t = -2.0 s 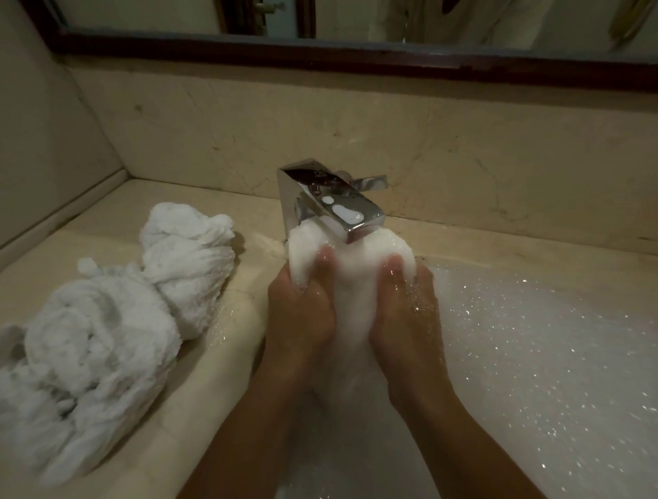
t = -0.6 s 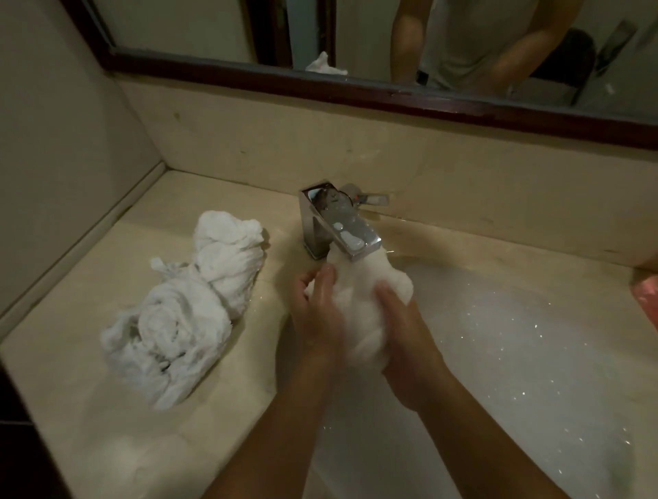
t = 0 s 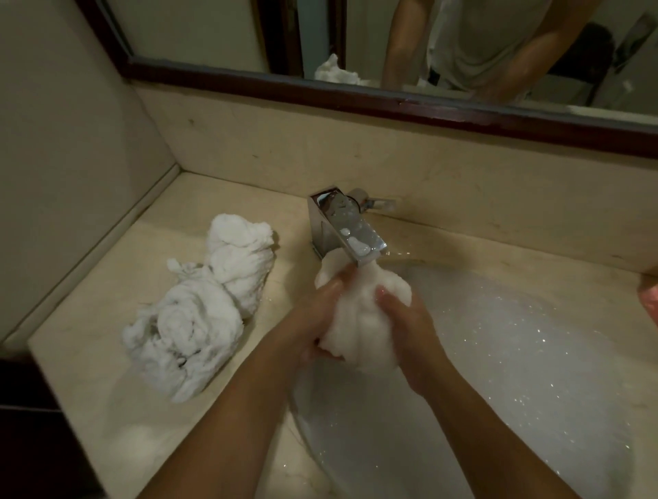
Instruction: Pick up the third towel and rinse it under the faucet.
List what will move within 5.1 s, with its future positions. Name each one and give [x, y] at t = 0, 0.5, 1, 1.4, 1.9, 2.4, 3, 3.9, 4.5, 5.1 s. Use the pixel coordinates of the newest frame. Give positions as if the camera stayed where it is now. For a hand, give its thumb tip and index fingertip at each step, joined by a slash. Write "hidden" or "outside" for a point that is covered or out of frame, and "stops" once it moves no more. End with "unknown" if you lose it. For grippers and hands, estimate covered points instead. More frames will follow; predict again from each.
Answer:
wet white towel: [362, 311] [360, 315] [349, 319] [344, 320] [344, 331] [341, 317] [328, 317] [365, 306] [358, 301] [347, 302]
left hand: [361, 261]/[364, 286] [339, 275]/[346, 293] [363, 273]/[360, 303] [343, 287]/[349, 294] [338, 286]/[358, 305] [342, 285]/[344, 286] [322, 262]/[311, 266] [340, 249]/[344, 255] [348, 265]/[338, 272] [337, 271]/[319, 261]
right hand: [374, 284]/[370, 279] [372, 283]/[361, 287] [356, 308]/[378, 277] [387, 298]/[379, 301] [365, 302]/[365, 291] [370, 281]/[356, 285] [362, 266]/[331, 270] [380, 264]/[369, 274] [385, 251]/[375, 259] [380, 251]/[360, 258]

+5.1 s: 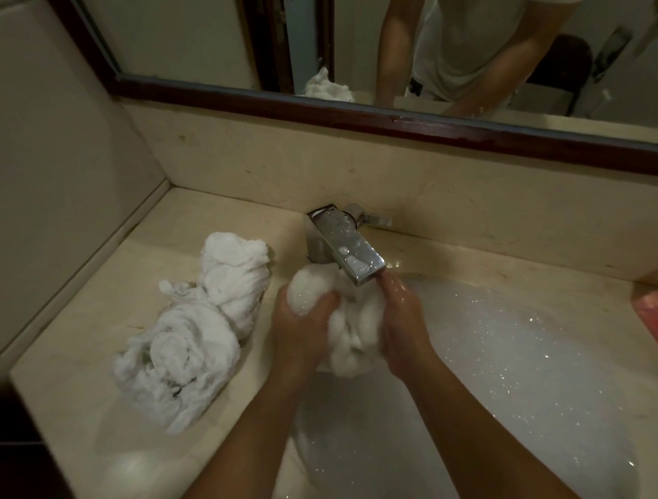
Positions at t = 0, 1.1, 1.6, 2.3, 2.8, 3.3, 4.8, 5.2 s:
wet white towel: [345, 321] [339, 320] [368, 326] [356, 312] [347, 313] [345, 312] [363, 317] [382, 309]
left hand: [335, 290]/[315, 279] [335, 307]/[312, 296] [367, 293]/[345, 287] [316, 274]/[321, 276] [304, 284]/[305, 281] [305, 288]/[309, 283] [322, 299]/[333, 311] [325, 281]/[345, 290]
right hand: [377, 268]/[357, 275] [353, 280]/[342, 277] [406, 276]/[388, 282] [391, 266]/[377, 262] [393, 268]/[356, 273] [395, 265]/[363, 267] [401, 284]/[373, 288] [422, 273]/[394, 269]

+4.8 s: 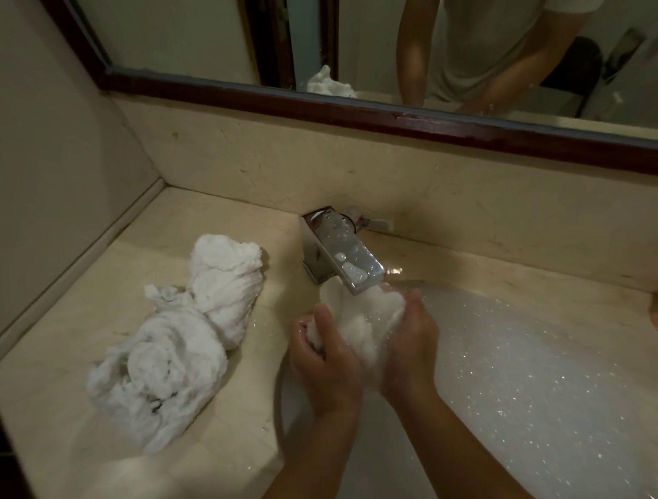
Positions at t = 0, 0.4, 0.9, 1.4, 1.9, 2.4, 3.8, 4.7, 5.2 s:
wet white towel: [362, 327] [382, 318] [340, 310] [360, 317] [357, 333] [383, 327] [328, 313] [379, 319] [341, 319]
left hand: [317, 307]/[330, 319] [322, 288]/[343, 297] [278, 289]/[302, 302] [299, 292]/[322, 300] [336, 306]/[334, 317] [348, 284]/[364, 292] [243, 273]/[273, 267] [304, 273]/[339, 274] [291, 267]/[306, 280]
right hand: [404, 292]/[374, 296] [426, 280]/[396, 276] [386, 267]/[356, 268] [401, 275]/[373, 267] [379, 290]/[365, 287] [410, 289]/[392, 283] [376, 260]/[352, 260] [430, 273]/[411, 275] [384, 277]/[371, 273]

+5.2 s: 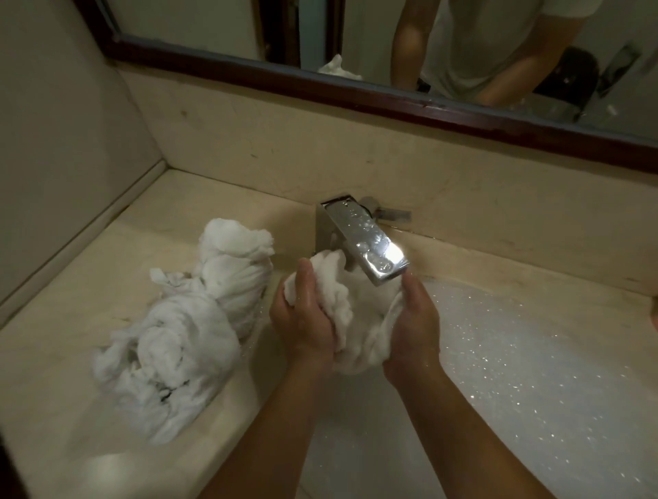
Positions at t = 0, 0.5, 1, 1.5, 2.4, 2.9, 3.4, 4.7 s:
wet white towel: [354, 312] [351, 315] [406, 325] [367, 325] [369, 310] [362, 304] [397, 315] [376, 319]
left hand: [306, 257]/[320, 271] [321, 272]/[324, 268] [360, 281]/[384, 282] [326, 298]/[337, 305] [316, 261]/[334, 286] [304, 260]/[327, 281] [343, 270]/[363, 267] [328, 273]/[344, 290]
right hand: [399, 271]/[383, 267] [396, 283]/[370, 280] [444, 292]/[423, 279] [405, 286]/[384, 286] [405, 267]/[387, 268] [397, 267]/[377, 261] [432, 272]/[415, 272] [408, 277]/[388, 269]

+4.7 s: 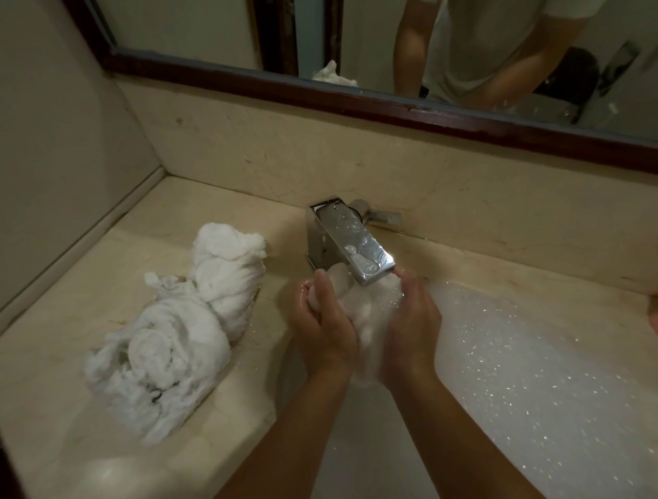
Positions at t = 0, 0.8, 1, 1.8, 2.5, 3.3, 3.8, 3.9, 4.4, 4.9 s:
wet white towel: [367, 319] [377, 313] [357, 311] [353, 309] [355, 338] [361, 325] [376, 322] [368, 322] [368, 327] [388, 332]
left hand: [318, 274]/[335, 290] [337, 269]/[355, 278] [316, 262]/[333, 284] [295, 254]/[319, 275] [355, 294]/[340, 283] [358, 321]/[347, 309] [360, 283]/[343, 295] [340, 279]/[338, 290] [322, 269]/[350, 291] [337, 254]/[351, 259]
right hand: [399, 277]/[380, 269] [413, 276]/[392, 284] [384, 271]/[363, 270] [392, 268]/[373, 269] [375, 308]/[365, 310] [378, 283]/[362, 298] [409, 276]/[380, 290] [391, 271]/[387, 276] [403, 272]/[403, 276] [432, 284]/[405, 287]

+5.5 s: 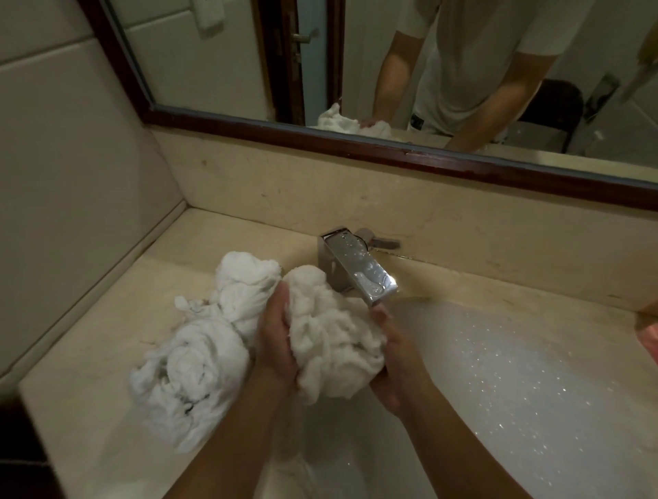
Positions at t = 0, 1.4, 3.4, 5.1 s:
wet white towel: [332, 335] [374, 340] [400, 326] [390, 338]
left hand: [291, 276]/[315, 284] [327, 285]/[346, 293] [350, 313]/[332, 296] [352, 289]/[369, 291]
right hand: [370, 302]/[345, 305] [399, 315]/[414, 301] [446, 300]/[444, 289] [425, 302]/[413, 305]

